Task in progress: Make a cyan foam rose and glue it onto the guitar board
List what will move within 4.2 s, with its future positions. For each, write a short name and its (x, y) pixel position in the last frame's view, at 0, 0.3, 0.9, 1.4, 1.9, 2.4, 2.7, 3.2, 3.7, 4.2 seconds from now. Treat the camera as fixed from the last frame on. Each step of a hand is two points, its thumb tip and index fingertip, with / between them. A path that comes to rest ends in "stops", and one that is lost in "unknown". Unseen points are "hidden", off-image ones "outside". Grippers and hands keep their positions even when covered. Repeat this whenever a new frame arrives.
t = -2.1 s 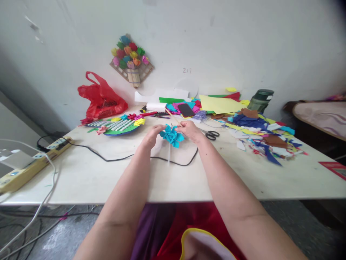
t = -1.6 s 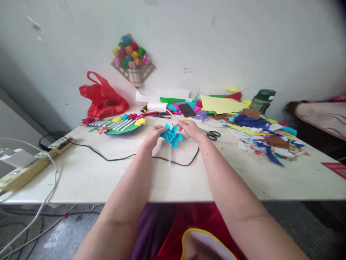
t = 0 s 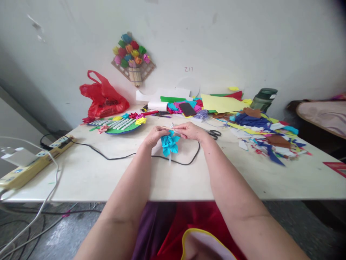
left hand: (170, 134)/(173, 135) (169, 133)/(171, 134) (168, 129)/(170, 132) (169, 130)/(171, 132) (170, 130)/(172, 133) (171, 131)/(171, 134) (171, 130)/(170, 134) (169, 131)/(168, 133) (168, 131)/(166, 132) (168, 128)/(168, 130)

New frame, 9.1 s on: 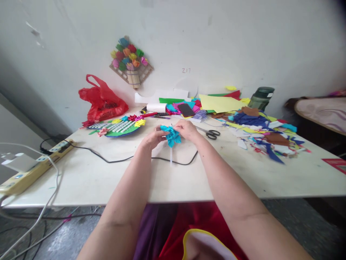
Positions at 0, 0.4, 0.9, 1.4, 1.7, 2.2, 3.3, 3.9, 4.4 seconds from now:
left hand: (169, 133)/(168, 130) (171, 134)/(168, 131) (170, 134)/(168, 131) (169, 134)/(169, 131) (170, 134)/(169, 132) (171, 134)/(167, 131) (164, 124)/(165, 128) (162, 125)/(162, 130) (157, 123)/(161, 129)

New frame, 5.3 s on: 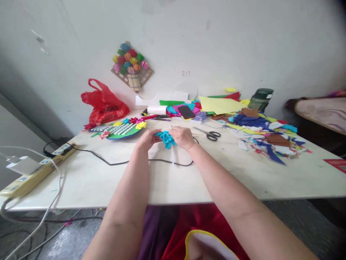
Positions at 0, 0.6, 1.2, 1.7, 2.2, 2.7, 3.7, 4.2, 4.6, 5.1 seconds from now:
cyan foam rose: (167, 139) (169, 141) (171, 139) (171, 137) (169, 136) (168, 136) (169, 135) (165, 134) (161, 131) (161, 131)
left hand: (161, 131)/(162, 131) (164, 131)/(163, 134) (165, 134)/(166, 135) (165, 133)/(166, 131) (168, 134)/(165, 129) (167, 134)/(166, 129) (167, 134)/(165, 127) (163, 132)/(162, 125) (160, 130)/(157, 122) (160, 130)/(158, 122)
right hand: (170, 132)/(170, 135) (171, 134)/(168, 132) (174, 135)/(171, 133) (173, 132)/(169, 130) (173, 131)/(169, 131) (173, 132)/(169, 130) (173, 130)/(168, 126) (179, 133)/(179, 136) (190, 130)/(191, 132) (182, 134)/(180, 129)

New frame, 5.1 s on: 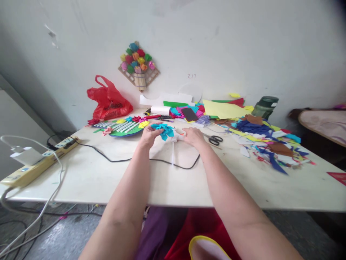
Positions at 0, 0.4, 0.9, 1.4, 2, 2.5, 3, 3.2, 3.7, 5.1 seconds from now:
white hot glue gun: (176, 138) (177, 137) (190, 122) (192, 123) (190, 124) (188, 123) (187, 123) (187, 123) (188, 122) (176, 137)
right hand: (184, 136)/(183, 130) (182, 141)/(182, 134) (187, 130)/(187, 131) (189, 132)/(189, 135) (187, 133)/(190, 135) (185, 133)/(188, 134) (185, 131)/(186, 130) (185, 131)/(185, 130) (186, 130)/(187, 130) (182, 142)/(178, 135)

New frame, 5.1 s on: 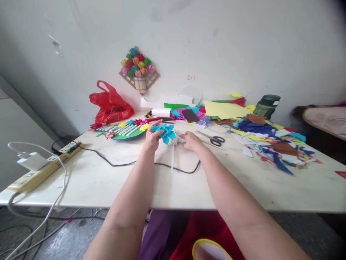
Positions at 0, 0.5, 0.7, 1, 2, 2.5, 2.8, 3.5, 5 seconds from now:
cyan foam rose: (167, 134) (170, 133) (171, 133) (176, 133) (174, 144) (165, 134) (164, 133) (167, 136) (173, 139)
left hand: (164, 130)/(160, 120) (167, 130)/(162, 121) (169, 131)/(163, 122) (171, 133)/(167, 125) (174, 136)/(172, 140) (160, 128)/(160, 131) (160, 128)/(159, 131) (163, 130)/(162, 133) (171, 133)/(171, 135)
right hand: (184, 143)/(179, 136) (179, 130)/(179, 136) (178, 134)/(178, 136) (182, 130)/(182, 132) (176, 134)/(176, 135) (192, 129)/(188, 130) (198, 134)/(195, 132) (195, 140)/(200, 136) (180, 133)/(176, 131)

